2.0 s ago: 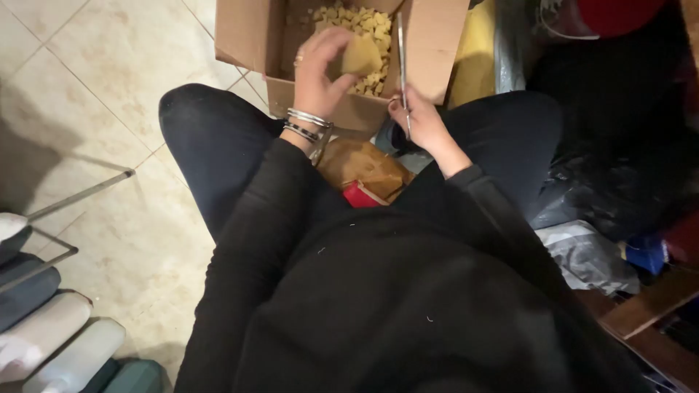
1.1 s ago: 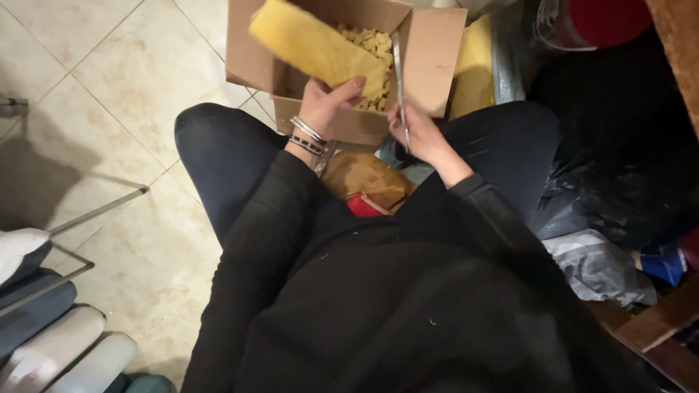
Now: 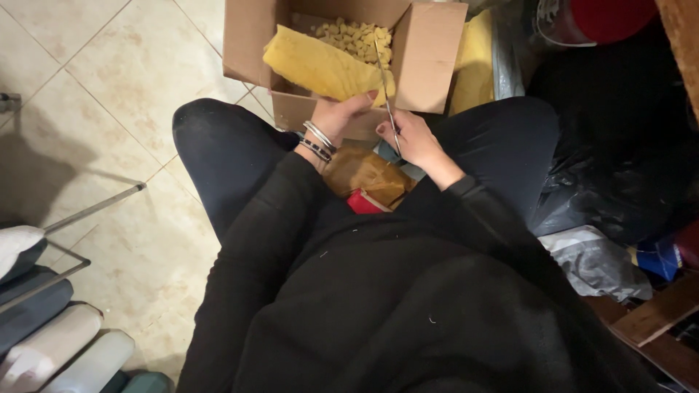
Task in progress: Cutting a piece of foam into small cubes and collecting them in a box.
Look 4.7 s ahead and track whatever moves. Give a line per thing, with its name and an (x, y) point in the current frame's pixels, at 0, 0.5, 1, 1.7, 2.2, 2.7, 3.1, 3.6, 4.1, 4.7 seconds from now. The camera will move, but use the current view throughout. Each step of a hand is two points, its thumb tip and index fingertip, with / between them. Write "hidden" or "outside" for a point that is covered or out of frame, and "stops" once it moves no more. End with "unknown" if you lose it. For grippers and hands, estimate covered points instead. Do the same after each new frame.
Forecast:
large yellow foam strip: (328, 68) (314, 51) (288, 44) (304, 50) (298, 68) (285, 48) (286, 58) (305, 48) (322, 57) (315, 55)
metal scissors: (389, 106) (382, 106) (370, 115) (379, 95) (372, 106) (382, 99) (376, 103) (388, 102) (388, 112) (383, 100)
left hand: (376, 99)/(357, 80) (364, 91)/(374, 62) (342, 72)/(346, 40) (360, 78)/(354, 65) (343, 88)/(333, 70) (334, 73)/(321, 62) (334, 81)/(320, 70) (357, 69)/(352, 58) (374, 94)/(360, 77) (364, 85)/(348, 69)
right hand: (378, 127)/(385, 127) (379, 131)/(379, 136) (376, 147)/(382, 154) (377, 124)/(383, 126) (364, 128)/(378, 142) (372, 113)/(375, 128) (367, 121)/(371, 125) (377, 128)/(384, 129) (372, 126)/(386, 126) (373, 127)/(384, 137)

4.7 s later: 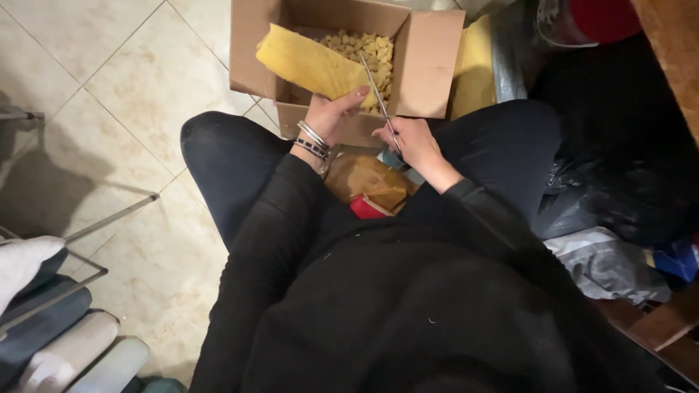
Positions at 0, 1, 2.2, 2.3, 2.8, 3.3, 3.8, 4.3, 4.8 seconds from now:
large yellow foam strip: (315, 67) (323, 67) (324, 77) (335, 81) (307, 85) (318, 89) (315, 81) (323, 93) (322, 82)
metal scissors: (382, 107) (385, 106) (387, 137) (386, 111) (382, 121) (383, 112) (388, 114) (382, 115) (387, 111)
left hand: (363, 93)/(347, 79) (368, 99)/(357, 85) (362, 110)/(352, 95) (375, 114)/(365, 99) (358, 91)/(349, 87) (374, 98)/(359, 87) (367, 87)/(359, 88) (381, 94)/(368, 99) (359, 94)/(347, 78)

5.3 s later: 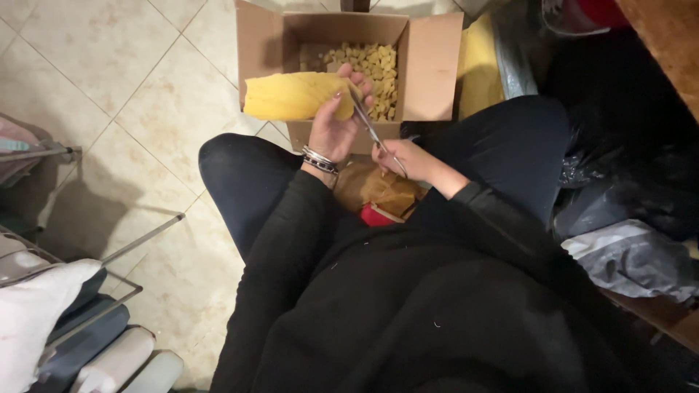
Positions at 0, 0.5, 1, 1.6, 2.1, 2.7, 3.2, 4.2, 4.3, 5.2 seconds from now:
large yellow foam strip: (298, 96) (304, 98) (305, 99) (305, 83) (333, 76) (374, 121) (361, 110) (369, 132) stops
metal scissors: (371, 130) (376, 125) (380, 123) (389, 117) (411, 101) (411, 97) (405, 131) (395, 141) (396, 142) (394, 137)
left hand: (341, 97)/(348, 66) (324, 83)/(342, 63) (359, 88)/(342, 80) (362, 97)/(341, 87) (373, 116)/(363, 99) (379, 120)/(379, 81) (369, 127)/(365, 93) (370, 132)/(368, 127) (374, 137)/(371, 135) (375, 130)/(372, 129)
right hand: (374, 156)/(378, 165) (378, 149)/(386, 165) (376, 146)/(386, 159) (381, 136)/(387, 147) (394, 122)/(393, 102) (391, 129)/(397, 124) (394, 172)/(413, 137) (386, 171)/(410, 155) (383, 174)/(406, 152) (380, 165)/(406, 151)

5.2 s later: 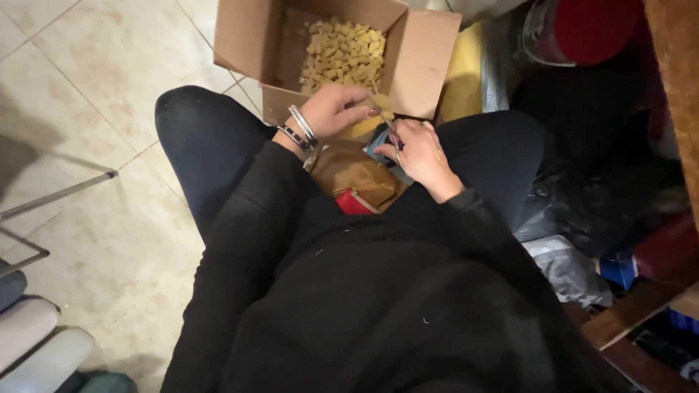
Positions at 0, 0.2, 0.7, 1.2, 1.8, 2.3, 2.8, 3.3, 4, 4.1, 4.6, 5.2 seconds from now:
large yellow foam strip: (367, 118) (364, 115) (362, 121) (348, 129) (339, 122) (333, 104) (348, 119) (342, 118) (336, 112) (337, 112) (338, 110) (341, 118)
metal scissors: (390, 127) (389, 125) (388, 128) (384, 129) (391, 125) (394, 122) (389, 115) (388, 106) (385, 111) (385, 110) (386, 109) (384, 119)
left hand: (372, 116)/(368, 115) (373, 114)/(375, 104) (372, 114)/(376, 109) (371, 125)/(383, 104) (360, 81)/(366, 74) (344, 67)/(342, 57) (370, 96)/(369, 86) (363, 88)/(363, 78) (362, 88)/(350, 75) (358, 84)/(344, 72) (356, 85)/(342, 72) (368, 95)/(349, 81)
right hand: (372, 153)/(398, 144) (373, 151)/(395, 150) (375, 151)/(393, 149) (377, 160)/(387, 166) (393, 159)/(401, 163) (396, 157)/(404, 162) (384, 142)/(390, 141) (382, 130)/(384, 139) (379, 136)/(389, 138) (380, 134)/(384, 143) (383, 132)/(386, 144) (379, 143)/(389, 142)

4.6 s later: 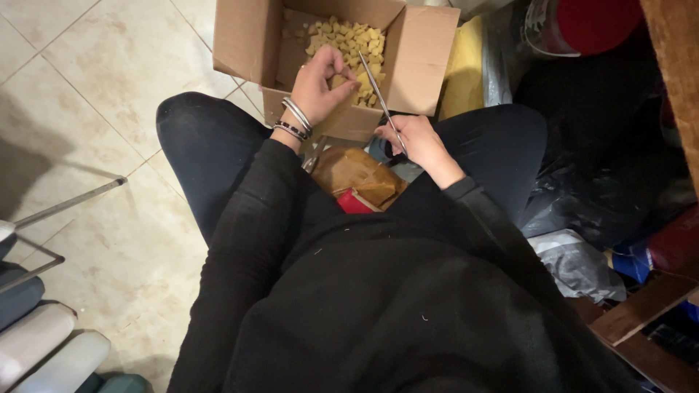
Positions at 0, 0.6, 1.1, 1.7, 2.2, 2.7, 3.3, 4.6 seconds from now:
large yellow foam strip: (335, 109) (339, 116) (336, 110) (365, 109) (379, 95) (370, 100) (362, 103) (349, 126)
metal scissors: (383, 106) (382, 117) (382, 107) (396, 92) (404, 95) (393, 117) (387, 114) (385, 126)
left hand: (352, 83)/(338, 71) (365, 92)/(345, 80) (356, 80)/(339, 63) (356, 65)/(353, 29) (382, 101)/(381, 58) (360, 102)/(373, 80) (363, 103)/(367, 85) (363, 122)/(361, 109)
right hand: (381, 129)/(384, 141) (378, 140)/(388, 139) (381, 131)/(381, 139) (371, 136)/(371, 129) (383, 126)/(393, 115) (387, 153)/(404, 126) (373, 144)/(402, 141) (375, 156)/(398, 148)

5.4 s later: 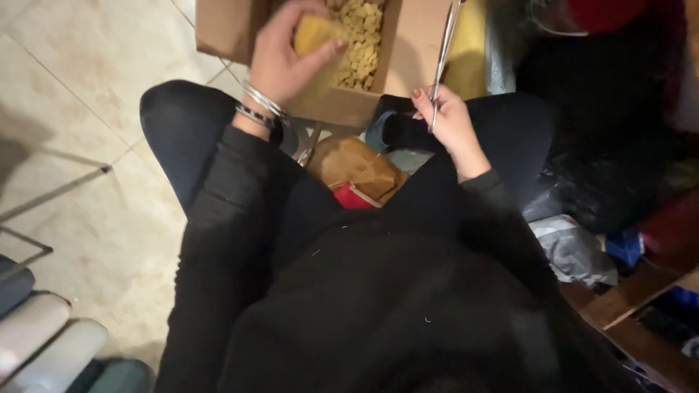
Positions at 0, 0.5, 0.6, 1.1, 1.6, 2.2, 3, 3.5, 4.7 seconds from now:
large yellow foam strip: (318, 52) (260, 20) (248, 14) outside (254, 35) (312, 122) (311, 130) (322, 128) (319, 131)
metal scissors: (440, 71) (380, 81) (375, 73) (358, 74) (362, 37) (387, 116) (374, 105) (375, 121) (370, 120)
small yellow foam offcut: hidden hidden hidden hidden (332, 0) (352, 65) (352, 87) (353, 77) (350, 96)
right hand: (414, 97)/(415, 104) (376, 98)/(399, 101) (376, 89)/(394, 86) (370, 75)/(377, 80) (367, 61)/(379, 72) (392, 153)/(393, 153) (375, 134)/(377, 139) (374, 142)/(377, 143) (368, 143)/(372, 143)

